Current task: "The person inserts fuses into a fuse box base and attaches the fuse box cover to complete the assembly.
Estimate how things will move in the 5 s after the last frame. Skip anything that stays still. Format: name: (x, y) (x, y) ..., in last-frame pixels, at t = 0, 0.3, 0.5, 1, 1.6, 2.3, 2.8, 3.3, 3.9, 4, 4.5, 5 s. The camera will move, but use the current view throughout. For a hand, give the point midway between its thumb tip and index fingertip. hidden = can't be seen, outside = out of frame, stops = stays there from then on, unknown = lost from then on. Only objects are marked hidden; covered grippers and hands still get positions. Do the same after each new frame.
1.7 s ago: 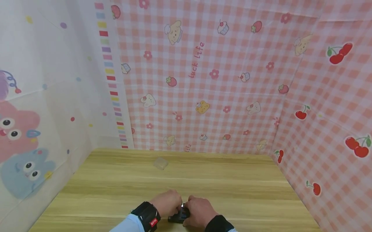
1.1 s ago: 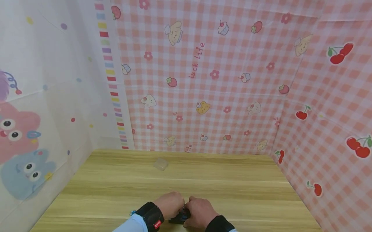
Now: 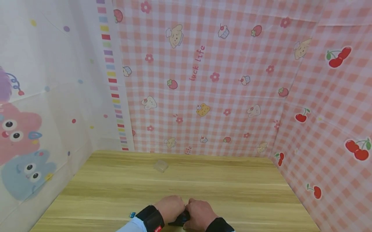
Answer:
left hand: (178, 210) (178, 210) (178, 210) (179, 210) (179, 210) (177, 208) (172, 207) (166, 201) (157, 188) (154, 187) (145, 190) (140, 195)

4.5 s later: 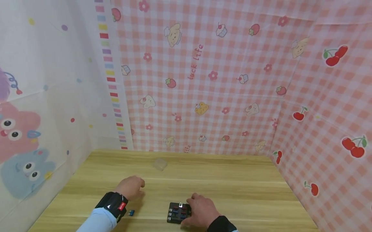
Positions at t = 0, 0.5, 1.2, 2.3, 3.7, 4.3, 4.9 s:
left hand: (144, 188) (139, 193) (136, 204) stops

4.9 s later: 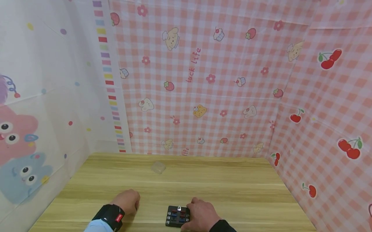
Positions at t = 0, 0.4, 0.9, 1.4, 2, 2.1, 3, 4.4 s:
blue blade fuse: hidden hidden hidden (147, 197) (154, 196) (155, 196) (163, 199) hidden
left hand: (135, 205) (137, 204) (143, 197) (147, 194) (153, 194) (154, 194) (164, 197) (174, 206)

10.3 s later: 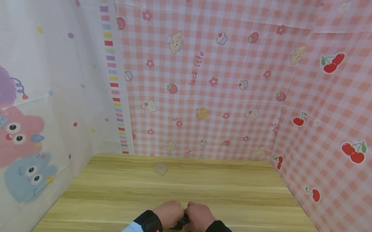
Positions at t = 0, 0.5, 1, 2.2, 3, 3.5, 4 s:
right hand: (183, 221) (183, 221) (183, 221) (185, 221) (183, 219) (181, 220) (185, 212)

